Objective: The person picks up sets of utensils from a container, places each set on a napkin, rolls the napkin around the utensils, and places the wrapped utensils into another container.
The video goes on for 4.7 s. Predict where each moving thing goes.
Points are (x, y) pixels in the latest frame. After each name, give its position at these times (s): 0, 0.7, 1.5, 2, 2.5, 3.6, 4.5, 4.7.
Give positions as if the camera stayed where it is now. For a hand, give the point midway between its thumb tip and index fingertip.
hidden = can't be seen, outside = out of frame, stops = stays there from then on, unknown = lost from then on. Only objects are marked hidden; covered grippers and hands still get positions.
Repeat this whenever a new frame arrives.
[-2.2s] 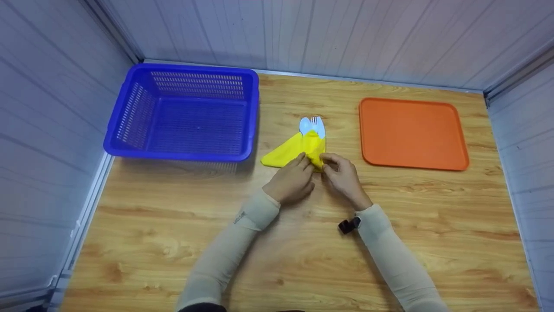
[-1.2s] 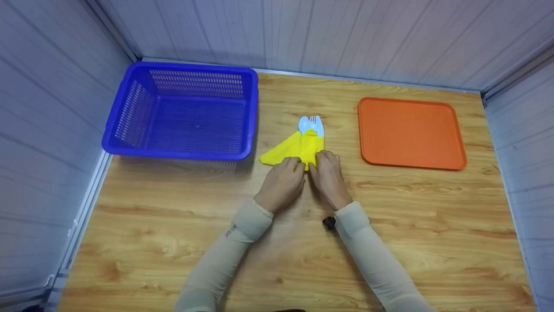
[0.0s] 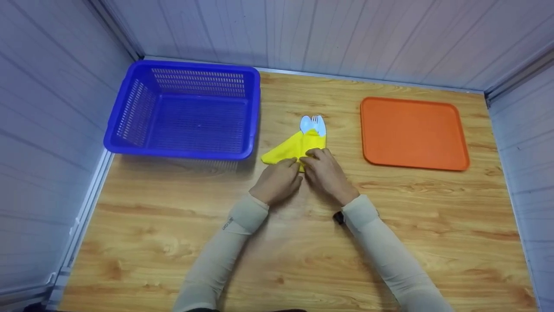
left hand: (295, 168) (273, 152) (282, 155) (294, 158) (306, 157) (310, 168) (302, 151) (304, 153)
right hand: (300, 161) (301, 161) (300, 161) (301, 160) (306, 159) (318, 154) (320, 159) (320, 159)

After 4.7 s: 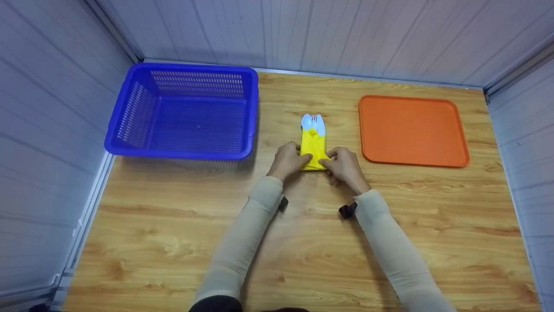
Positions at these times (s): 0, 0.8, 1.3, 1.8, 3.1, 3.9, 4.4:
left hand: (303, 152) (309, 154) (311, 154) (310, 158) (318, 160) stops
right hand: (319, 157) (321, 160) (323, 160) (325, 167) (331, 155) (332, 166) (329, 167)

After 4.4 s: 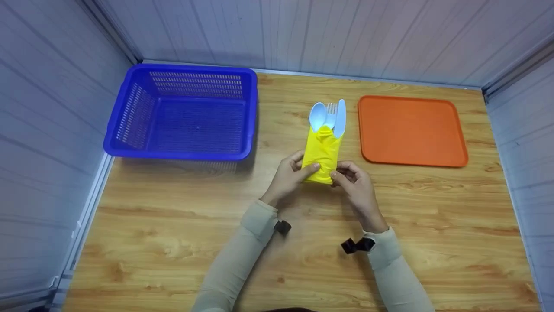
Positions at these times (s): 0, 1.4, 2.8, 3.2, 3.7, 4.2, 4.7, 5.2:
yellow napkin with white plastic utensils: (324, 143) (257, 100) (234, 125) stops
left hand: (316, 157) (256, 124) (227, 136) (223, 135) (225, 135) (227, 135) (223, 134) (228, 136)
right hand: (329, 168) (329, 169) (322, 177) stops

